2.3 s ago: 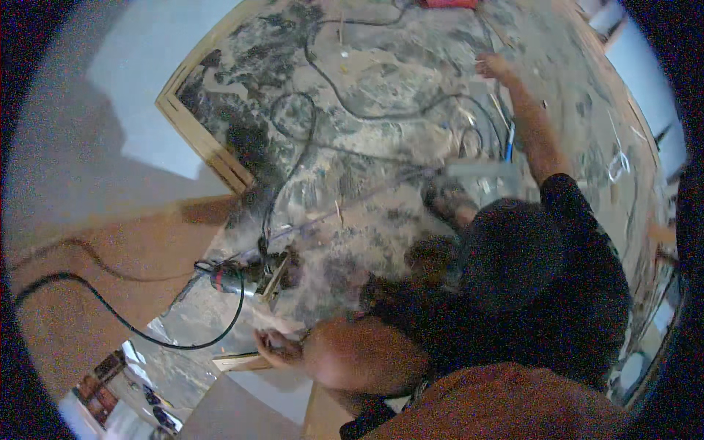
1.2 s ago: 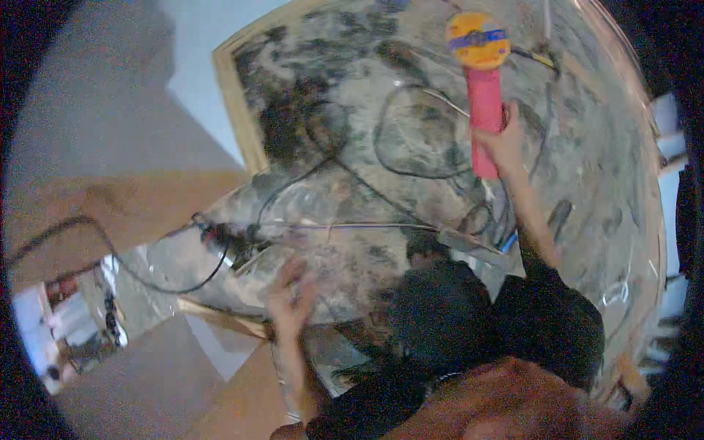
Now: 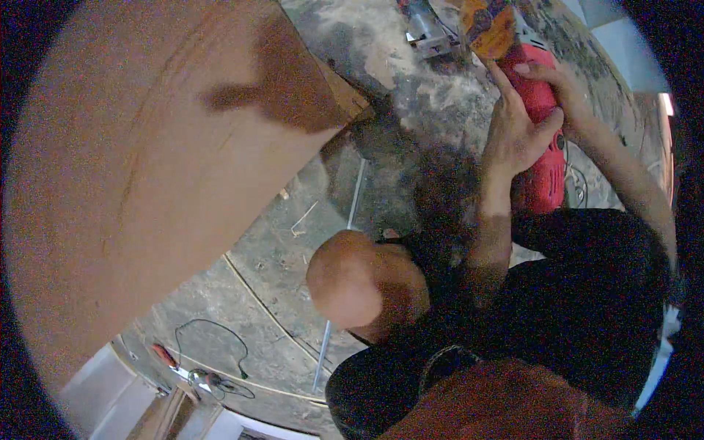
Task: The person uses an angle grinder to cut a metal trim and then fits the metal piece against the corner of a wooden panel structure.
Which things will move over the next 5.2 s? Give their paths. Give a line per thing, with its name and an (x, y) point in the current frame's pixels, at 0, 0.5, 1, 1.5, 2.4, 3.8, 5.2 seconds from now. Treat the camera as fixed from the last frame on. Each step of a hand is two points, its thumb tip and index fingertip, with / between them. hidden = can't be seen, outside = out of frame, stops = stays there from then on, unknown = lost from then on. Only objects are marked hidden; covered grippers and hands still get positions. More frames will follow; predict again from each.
red angle grinder with yellow disc: (536, 107) (471, 107) (488, 101) (473, 112) (474, 116) (474, 117) (408, 103)
left hand: (562, 115)/(488, 63) (408, 135)/(396, 124) (379, 88)/(364, 90) (368, 99)/(337, 97) (374, 112)/(339, 110) (380, 115)/(353, 110) (440, 165)/(431, 170)
right hand: (524, 74)/(512, 64) (464, 111)/(453, 60) (484, 97)/(475, 91) (466, 106)/(459, 99) (464, 109)/(458, 102) (463, 112)/(457, 104) (398, 88)/(391, 83)

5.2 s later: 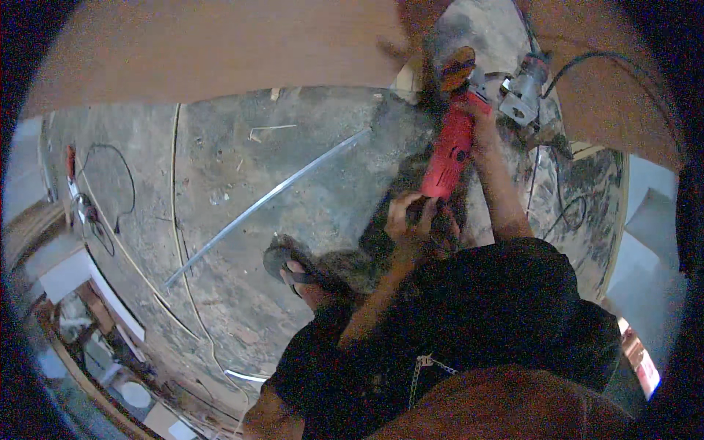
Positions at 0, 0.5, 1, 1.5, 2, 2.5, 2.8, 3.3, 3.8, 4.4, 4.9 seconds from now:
red angle grinder with yellow disc: (459, 126) (459, 131) (467, 136) (481, 148) (484, 154) (476, 156) (482, 156) (478, 155) (478, 157) (472, 157) (472, 158)
left hand: (432, 198)/(421, 194) (435, 206)/(422, 200) (435, 210)/(423, 205) (433, 70)/(409, 39) (433, 74)/(412, 54) (446, 177)/(441, 159) (435, 211)/(445, 179) (443, 231)/(442, 180) (439, 227)/(442, 181) (433, 230)/(434, 186) (433, 230)/(434, 185)
right hand: (460, 108)/(458, 98) (457, 111)/(458, 107) (464, 116)/(470, 111) (480, 132)/(482, 125) (485, 136)/(484, 132) (474, 139)/(478, 132) (482, 137)/(481, 134) (480, 135)/(478, 130) (479, 138)/(480, 133) (473, 138)/(473, 133) (471, 139)/(474, 133)

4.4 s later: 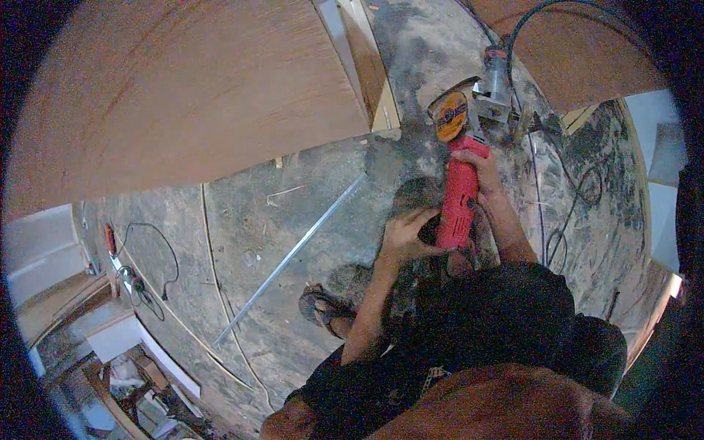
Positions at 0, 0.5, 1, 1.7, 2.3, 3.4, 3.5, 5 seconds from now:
red angle grinder with yellow disc: (462, 172) (462, 171) (460, 171) (459, 171) (457, 171) (397, 133) (397, 133) (501, 201)
left hand: (445, 250)/(435, 209) (444, 251)/(434, 209) (443, 249)/(433, 208) (444, 248)/(432, 210) (446, 251)/(439, 214) (428, 188)/(404, 168) (428, 188)/(403, 168) (486, 240)/(481, 212)
right hand: (457, 153)/(457, 148) (455, 155)/(458, 147) (454, 154)/(455, 149) (453, 156)/(455, 150) (452, 152)/(453, 147) (383, 126)/(389, 108) (383, 125)/(389, 108) (471, 197)/(487, 178)

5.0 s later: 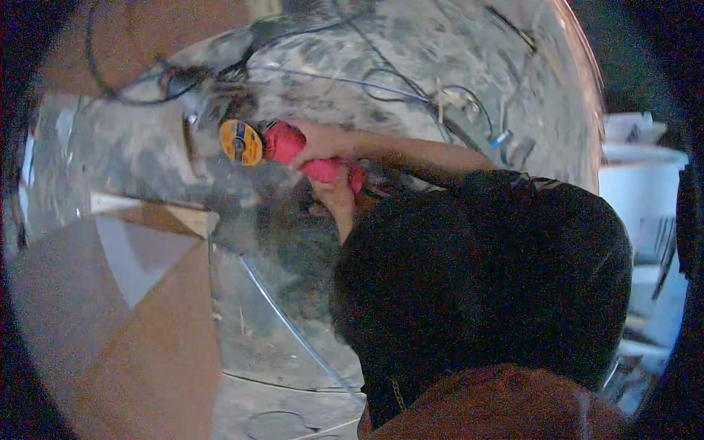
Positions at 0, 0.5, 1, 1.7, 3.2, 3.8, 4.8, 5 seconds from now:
red angle grinder with yellow disc: (295, 152) (328, 123) (356, 98) (327, 116) stops
long silver metal trim strip: (298, 335) (298, 335) (302, 335) (256, 255) (198, 262) (291, 254) (281, 241) (275, 246)
left hand: (343, 164)/(317, 155) (317, 167)/(299, 164) (285, 299)/(278, 307) (267, 262)/(271, 260) (250, 227)/(260, 222) (299, 250)/(301, 247) (297, 246)/(291, 248) (286, 243)/(277, 246)
right hand: (290, 170)/(283, 139) (340, 130)/(331, 111) (387, 100)/(379, 83) (232, 239)/(232, 237) (71, 177)/(63, 164) (231, 239)/(221, 229) (241, 236)/(217, 226) (239, 237)/(210, 228)

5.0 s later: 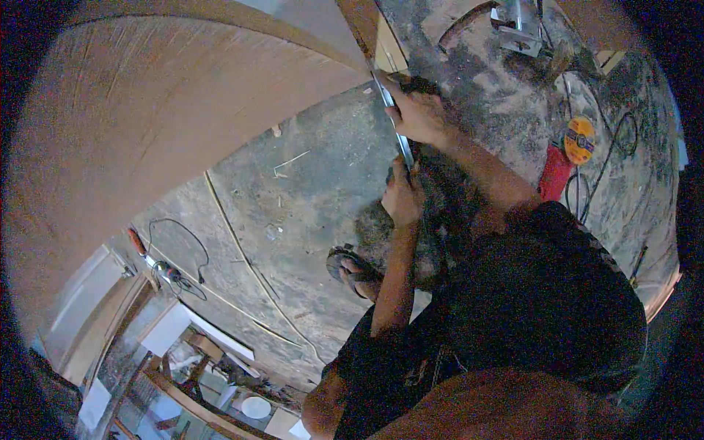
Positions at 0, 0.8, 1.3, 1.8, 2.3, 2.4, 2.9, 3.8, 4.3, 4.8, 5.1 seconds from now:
long silver metal trim strip: (408, 158) (405, 151) (405, 154) (407, 152) (409, 154) (409, 154) (409, 151) (411, 151) (409, 139) (404, 136) (403, 131)
left hand: (415, 166)/(402, 157) (414, 158)/(395, 135) (415, 158)/(395, 135) (414, 158)/(394, 136) (415, 160)/(396, 137) (414, 158)/(395, 136) (413, 152)/(395, 132) (418, 158)/(399, 135) (415, 152)/(393, 127) (409, 147)/(389, 119) (404, 134)/(383, 108)
right hand: (392, 113)/(382, 75) (389, 110)/(376, 72) (389, 107)/(375, 67) (390, 110)/(378, 64) (391, 112)/(381, 70) (390, 111)/(381, 70) (388, 100)/(377, 61) (393, 111)/(382, 68) (388, 91)/(382, 66) (383, 78)/(380, 61) (382, 71)/(383, 65)

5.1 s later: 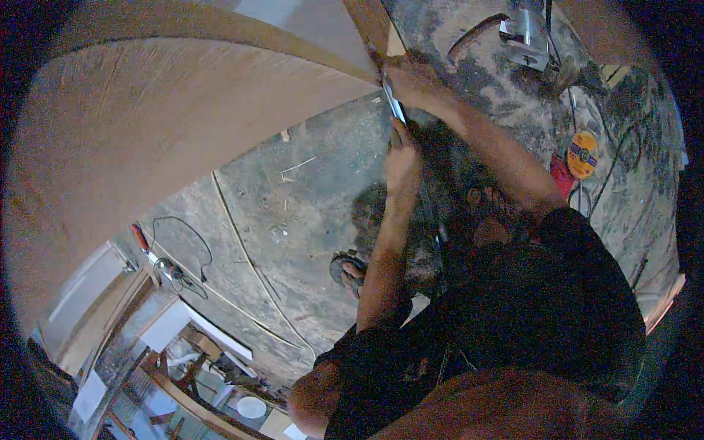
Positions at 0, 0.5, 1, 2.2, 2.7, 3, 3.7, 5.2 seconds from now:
left hand: (411, 143)/(391, 117) (414, 140)/(392, 116) (424, 152)/(402, 130) (420, 150)/(402, 134) (416, 144)/(402, 129) (413, 146)/(403, 135) (412, 156)/(403, 143) (424, 159)/(420, 160)
right hand: (391, 81)/(393, 74) (391, 73)/(394, 70) (393, 73)/(397, 68) (390, 86)/(392, 77) (391, 78)/(391, 72) (392, 73)/(394, 69) (390, 83)/(392, 77) (391, 57)/(388, 43)

